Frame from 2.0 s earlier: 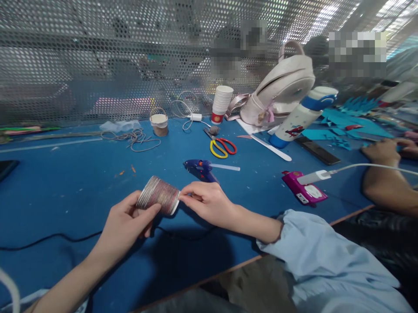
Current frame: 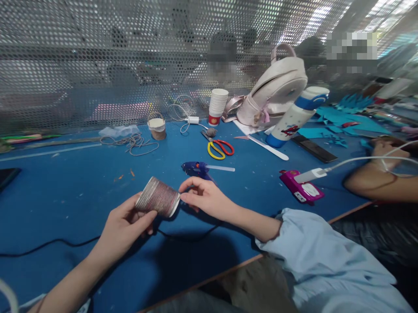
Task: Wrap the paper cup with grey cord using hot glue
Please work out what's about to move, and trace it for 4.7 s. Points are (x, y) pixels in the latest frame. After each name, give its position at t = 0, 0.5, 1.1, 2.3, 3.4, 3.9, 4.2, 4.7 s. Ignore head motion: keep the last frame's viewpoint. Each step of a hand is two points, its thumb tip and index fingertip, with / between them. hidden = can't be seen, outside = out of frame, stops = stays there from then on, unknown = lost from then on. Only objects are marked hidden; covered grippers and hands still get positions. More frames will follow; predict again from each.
paper cup wrapped with grey cord: (159, 197) (162, 194) (154, 193) (148, 187) (152, 191) stops
blue hot glue gun: (197, 170) (197, 170) (197, 170) (203, 172) (195, 208) (195, 209) (196, 208) (199, 199)
left hand: (157, 210)/(154, 204) (160, 210)/(154, 197) (162, 201)/(154, 202) (155, 196)/(150, 198) (160, 197)/(153, 202) stops
right hand: (179, 197)/(179, 193) (182, 199)/(174, 190) (178, 205)/(175, 207) (200, 184)/(198, 188) (193, 215)/(200, 215) (194, 217)/(201, 216) (194, 215)/(201, 214) (194, 208)/(206, 209)

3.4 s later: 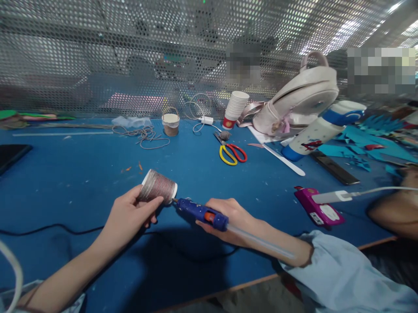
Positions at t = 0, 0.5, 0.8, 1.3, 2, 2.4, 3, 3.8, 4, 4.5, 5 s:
paper cup wrapped with grey cord: (159, 188) (159, 188) (159, 187) (160, 188) (160, 188) (160, 189) (160, 190) (163, 196) (166, 198) (165, 199) (166, 203)
blue hot glue gun: (203, 214) (203, 215) (204, 215) (209, 205) (213, 201) (213, 206) (216, 196) (210, 178) stops
left hand: (166, 196)/(158, 200) (166, 196)/(159, 199) (165, 197)/(158, 199) (164, 198)/(159, 198) (162, 202)/(158, 197) (160, 203)/(157, 197) (161, 204)/(157, 197) (167, 197)/(160, 200) (170, 201)/(162, 202) (170, 204)/(165, 205) (173, 211)/(167, 208)
right hand: (199, 221)/(206, 221) (200, 223)/(206, 223) (200, 221)/(207, 220) (201, 213)/(214, 216) (205, 209)/(218, 214) (205, 213)/(219, 217) (209, 203)/(224, 214) (224, 194)/(232, 203) (197, 213)/(196, 206) (186, 206)/(186, 210) (184, 205)/(182, 210)

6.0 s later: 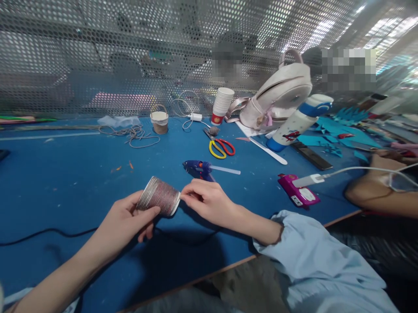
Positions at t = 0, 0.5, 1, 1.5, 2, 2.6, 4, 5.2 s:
paper cup wrapped with grey cord: (161, 197) (161, 197) (161, 198) (161, 197) (159, 196) (162, 194) (151, 181) (151, 185)
blue hot glue gun: (199, 169) (199, 169) (199, 169) (199, 169) (199, 169) (199, 169) (201, 169) (199, 200)
left hand: (162, 207)/(158, 206) (162, 209)/(161, 207) (162, 215)/(162, 212) (161, 215)/(162, 212) (158, 209)/(155, 208) (158, 203)/(158, 187) (158, 191)/(152, 191) (154, 193)/(150, 198)
right hand: (181, 195)/(180, 199) (181, 196)/(181, 200) (180, 197)/(182, 202) (181, 199)/(183, 203) (182, 207)/(176, 193) (179, 199)/(173, 192) (201, 176)/(209, 179) (194, 209)/(199, 207)

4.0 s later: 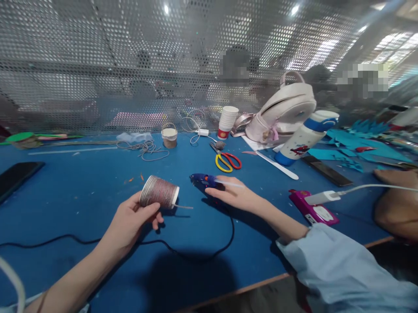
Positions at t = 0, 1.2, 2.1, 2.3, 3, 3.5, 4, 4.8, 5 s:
blue hot glue gun: (206, 183) (205, 215) (205, 219) (206, 218) (208, 216) (211, 214) (210, 216) (212, 215) (211, 220)
left hand: (165, 203)/(160, 203) (162, 205)/(157, 210) (163, 207)/(159, 210) (162, 207)/(160, 209) (162, 208)/(160, 208) (161, 209)/(158, 210) stops
right hand: (207, 190)/(215, 193) (200, 223)/(205, 221) (201, 228)/(205, 225) (202, 227)/(206, 226) (205, 224)/(207, 223) (205, 221)/(210, 221) (205, 225)/(210, 224) (205, 223)/(211, 224) (206, 228)/(210, 227)

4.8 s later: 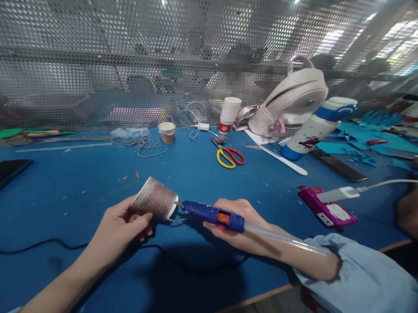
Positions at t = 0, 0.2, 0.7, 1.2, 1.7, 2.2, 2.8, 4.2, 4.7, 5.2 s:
blue hot glue gun: (213, 216) (211, 221) (212, 217) (207, 227) (212, 218) (208, 223) (218, 208) (210, 183) stops
left hand: (155, 211)/(152, 211) (155, 210)/(152, 211) (154, 211)/(152, 211) (156, 212)/(154, 210) (157, 211)/(154, 211) (155, 210)/(153, 211) (153, 211)/(149, 211) (152, 209)/(147, 208) (149, 210)/(143, 214) (152, 212)/(146, 216)
right hand: (206, 225)/(213, 225) (206, 229)/(211, 229) (207, 227)/(212, 226) (205, 238)/(207, 237) (204, 227)/(212, 228) (203, 233)/(209, 232) (206, 218)/(213, 218) (206, 219)/(208, 212) (168, 214)/(171, 215) (168, 216)/(167, 219)

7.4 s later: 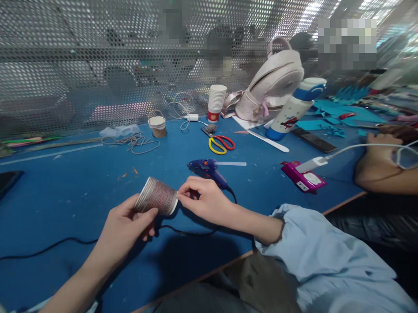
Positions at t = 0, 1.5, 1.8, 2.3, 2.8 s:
left hand: (159, 208)/(156, 210) (154, 216)/(155, 210) (156, 208)/(154, 203) (164, 209)/(157, 198) (165, 205)/(157, 198)
right hand: (180, 196)/(180, 201) (177, 202)/(181, 202) (177, 199)/(180, 199) (179, 197)/(181, 202) (176, 203)/(174, 207)

